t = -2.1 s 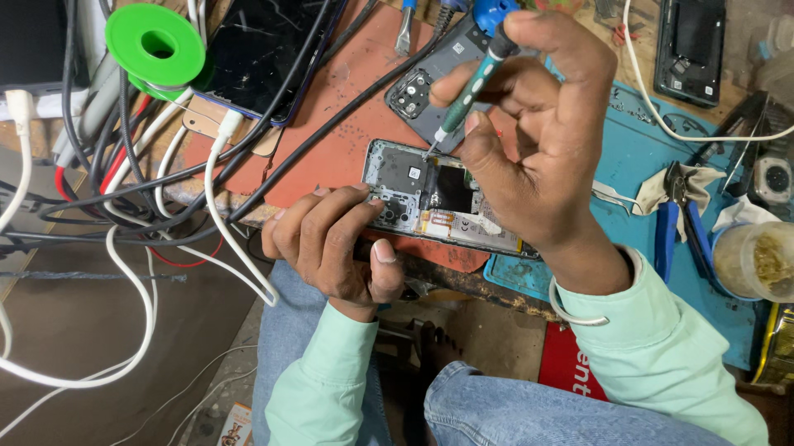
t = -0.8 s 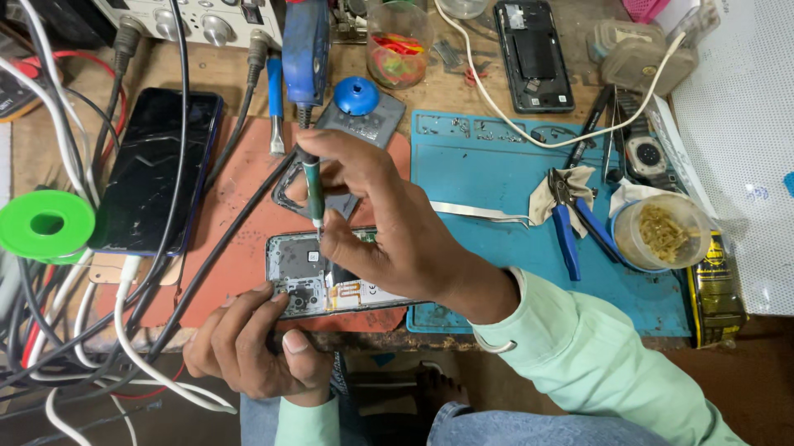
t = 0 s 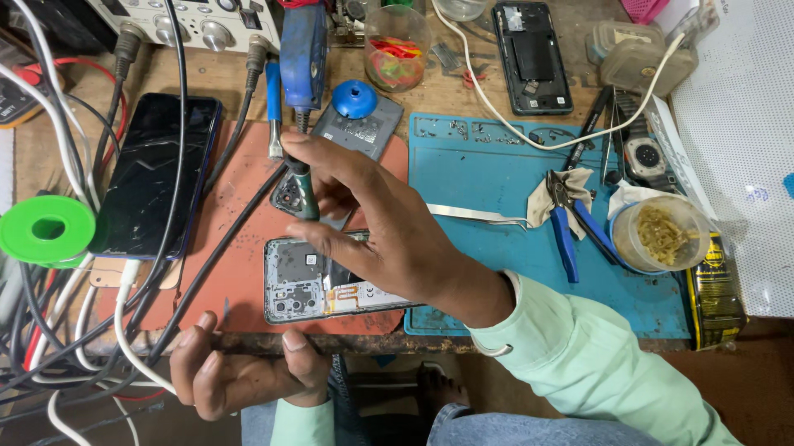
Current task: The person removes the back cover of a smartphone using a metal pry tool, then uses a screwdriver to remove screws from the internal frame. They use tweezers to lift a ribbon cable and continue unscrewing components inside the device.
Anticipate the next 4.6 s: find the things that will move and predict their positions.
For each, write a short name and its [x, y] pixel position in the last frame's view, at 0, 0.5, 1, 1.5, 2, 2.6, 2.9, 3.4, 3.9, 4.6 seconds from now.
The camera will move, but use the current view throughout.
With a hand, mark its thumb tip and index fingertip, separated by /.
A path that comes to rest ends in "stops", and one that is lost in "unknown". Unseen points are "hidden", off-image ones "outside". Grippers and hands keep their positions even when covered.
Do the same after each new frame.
green precision screwdriver: [306, 198] [346, 137] [352, 120] [340, 130] [359, 127] [374, 130] [371, 137] [375, 125] [375, 130] [330, 186]
opened smartphone with exposed internals: [345, 275] [345, 275] [358, 278] [358, 281] [364, 289] [364, 289] [364, 289] [364, 289] [364, 289] [363, 281]
left hand: [285, 330]/[217, 356] [301, 319]/[234, 291] [298, 320]/[268, 289] [302, 325]/[267, 292] [295, 370]/[256, 340] [681, 244]/[679, 177] [744, 262]/[697, 183] [751, 304]/[680, 202] [662, 415]/[594, 264] [345, 304]/[234, 236]
right hand: [301, 246]/[310, 148] [332, 173]/[362, 78] [342, 146]/[351, 93] [335, 159]/[337, 100] [354, 157]/[354, 107] [366, 152]/[372, 110] [372, 161]/[385, 108] [363, 156]/[368, 120] [361, 151]/[375, 113] [328, 224]/[356, 119]

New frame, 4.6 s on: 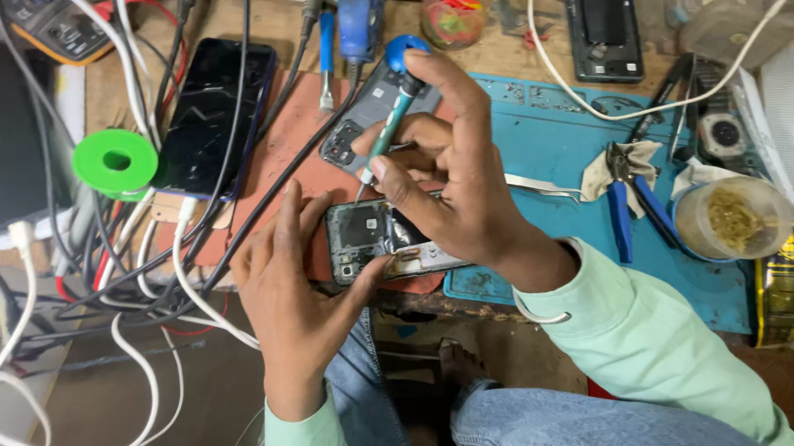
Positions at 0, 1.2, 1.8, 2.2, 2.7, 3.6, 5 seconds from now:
green precision screwdriver: [387, 131] [297, 159] [318, 180] [325, 166] [323, 160] [339, 141] [339, 152]
left hand: [387, 260]/[286, 179] [375, 291]/[312, 215] [375, 295]/[318, 220] [376, 295]/[319, 223] [377, 295]/[318, 220] [379, 287]/[322, 213] [381, 282]/[322, 208]
right hand: [382, 171]/[420, 60] [309, 197]/[284, 127] [326, 213]/[314, 146] [334, 205]/[323, 137] [337, 210]/[322, 117] [339, 183]/[348, 86] [340, 195]/[349, 87]

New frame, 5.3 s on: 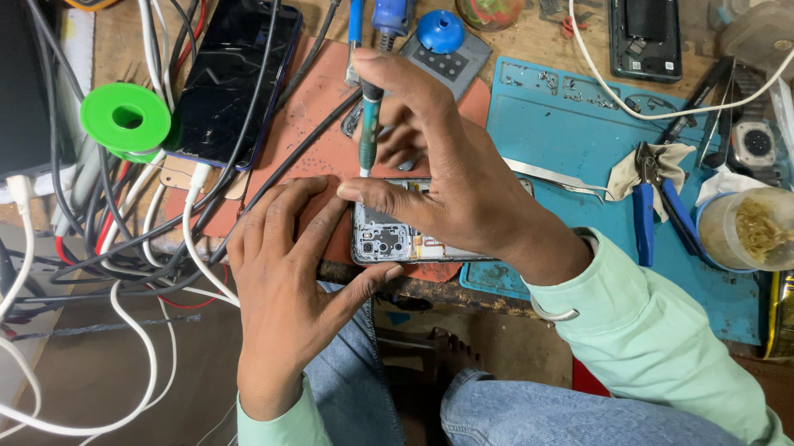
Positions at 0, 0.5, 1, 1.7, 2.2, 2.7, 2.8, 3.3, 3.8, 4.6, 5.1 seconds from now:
green precision screwdriver: [368, 136] [358, 149] [366, 138] [369, 125] [398, 110] [389, 122] [386, 126] [380, 128] [371, 134] [350, 158] [350, 157]
left hand: [399, 270]/[343, 187] [398, 269]/[342, 189] [398, 266]/[340, 188] [400, 269]/[339, 185] [399, 266]/[360, 195] [400, 265]/[348, 205] [400, 265]/[349, 199] stops
right hand: [360, 186]/[378, 70] [350, 186]/[357, 95] [352, 175]/[367, 82] [364, 173]/[383, 63] [387, 144]/[437, 35] [380, 154]/[428, 47] [376, 157]/[423, 49] [371, 164]/[421, 58] [363, 174]/[400, 76] [351, 192]/[353, 107] [350, 193]/[353, 117]

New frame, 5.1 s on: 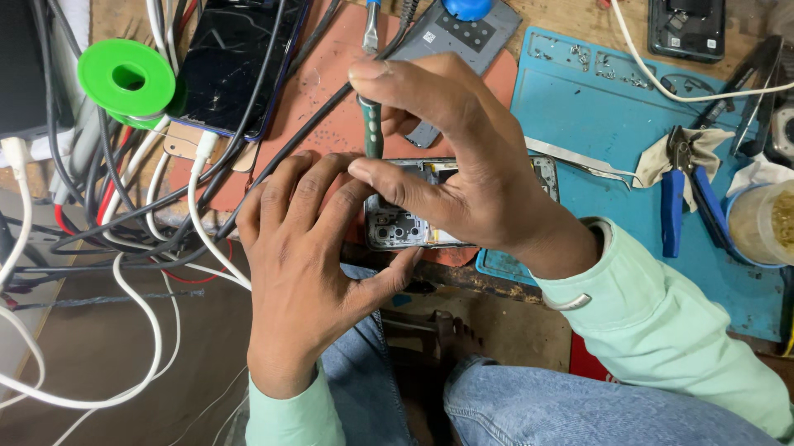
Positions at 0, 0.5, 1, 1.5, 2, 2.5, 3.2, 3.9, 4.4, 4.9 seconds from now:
green precision screwdriver: [373, 130] [379, 118] [392, 99] [489, 5] outside outside [376, 126] [379, 138] [369, 136] [371, 128]
left hand: [415, 254]/[367, 175] [415, 251]/[369, 182] [414, 251]/[367, 183] [413, 235]/[342, 163] [426, 257]/[348, 165] [420, 256]/[342, 162] [397, 248]/[327, 248] [395, 248]/[325, 256] [399, 247]/[327, 253] [399, 245]/[355, 190]
right hand: [370, 170]/[382, 84] [376, 163]/[398, 59] [389, 149]/[427, 26] [475, 28]/outside [502, 10]/outside [496, 20]/outside [381, 179]/[407, 59] [369, 183]/[394, 86] [366, 179]/[388, 71] [364, 173]/[385, 66]

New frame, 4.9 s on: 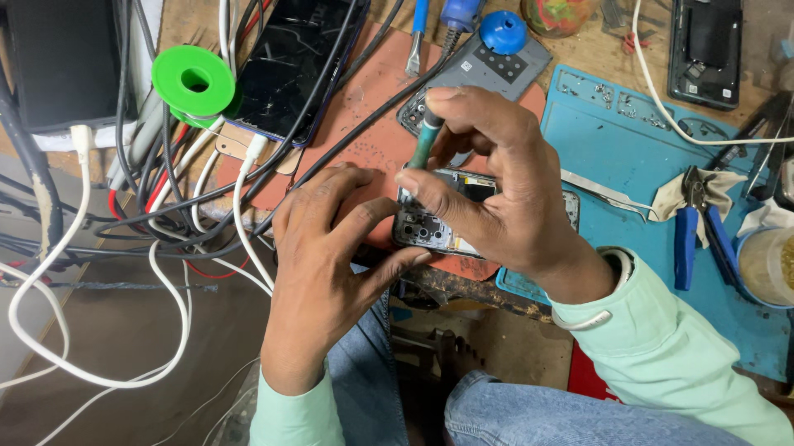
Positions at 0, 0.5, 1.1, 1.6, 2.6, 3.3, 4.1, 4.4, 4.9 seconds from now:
green precision screwdriver: [422, 149] [418, 154] [414, 160] [427, 144] [553, 25] [487, 143] [482, 173] [484, 167] [484, 167]
left hand: [426, 258]/[391, 202] [424, 258]/[370, 223] [422, 260]/[370, 240] stops
right hand: [407, 188]/[444, 96] [409, 192]/[441, 104] [409, 201]/[429, 110] [410, 190]/[455, 80] [533, 40]/outside [469, 174]/[538, 60] [464, 205]/[521, 118] [466, 201]/[520, 116] [456, 196]/[524, 108]

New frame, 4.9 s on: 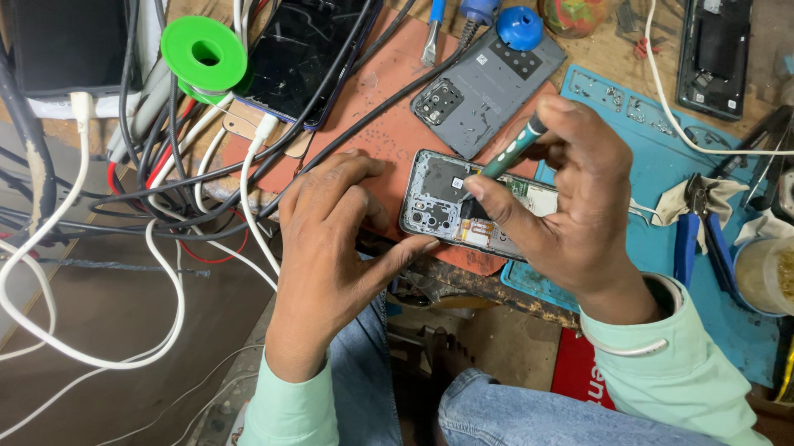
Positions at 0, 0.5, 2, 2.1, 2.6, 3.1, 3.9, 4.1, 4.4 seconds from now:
green precision screwdriver: [505, 160] [512, 151] [515, 146] [514, 147] [507, 160] [507, 158] [515, 154] [471, 167] [451, 173]
right hand: [472, 189]/[554, 102] [489, 178]/[552, 93] [500, 181]/[573, 81] [495, 184]/[576, 94] [495, 188]/[559, 115] [489, 192]/[558, 103] [490, 190]/[578, 98] [459, 203]/[520, 107] [442, 207]/[488, 120]

